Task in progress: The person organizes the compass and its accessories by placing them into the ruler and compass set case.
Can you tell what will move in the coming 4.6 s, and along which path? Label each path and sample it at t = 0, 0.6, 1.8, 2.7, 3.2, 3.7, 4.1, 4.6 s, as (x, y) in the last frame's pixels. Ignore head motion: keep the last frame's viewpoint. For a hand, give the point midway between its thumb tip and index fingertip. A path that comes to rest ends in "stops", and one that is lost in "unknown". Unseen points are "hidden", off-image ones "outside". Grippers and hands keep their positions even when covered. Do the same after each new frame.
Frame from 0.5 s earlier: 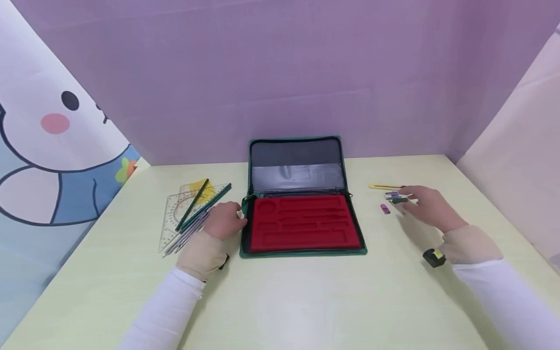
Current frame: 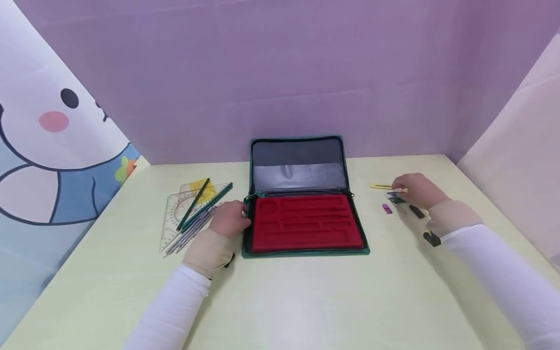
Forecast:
white and blue eraser: (394, 195) (388, 194) (313, 210) (266, 225) stops
right hand: (394, 193) (388, 198) (309, 215) (263, 229) (262, 229) (268, 226) (306, 208) (377, 194)

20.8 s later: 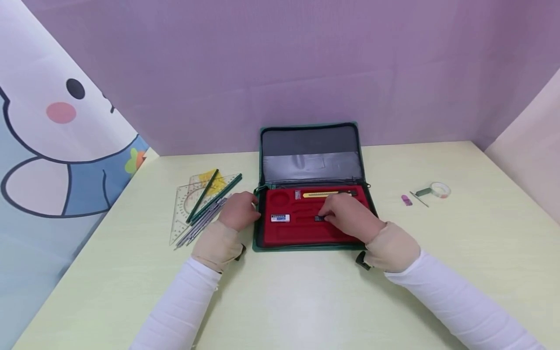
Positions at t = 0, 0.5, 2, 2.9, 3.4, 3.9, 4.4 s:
dark green lead case: (423, 192) (423, 192) (423, 192) (422, 192) (421, 193) (419, 193) (384, 200)
right hand: (319, 219) (319, 220) (423, 197) (422, 194) (420, 197) (416, 197) (381, 202)

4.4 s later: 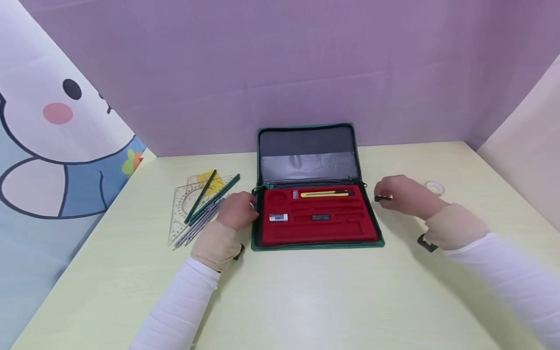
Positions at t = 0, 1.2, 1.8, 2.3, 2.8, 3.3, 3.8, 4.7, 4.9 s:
dark green lead case: (381, 198) (304, 216) stops
right hand: (378, 201) (301, 223) (295, 223) (296, 223) (296, 224) (293, 223) (294, 222) (304, 221) (306, 222)

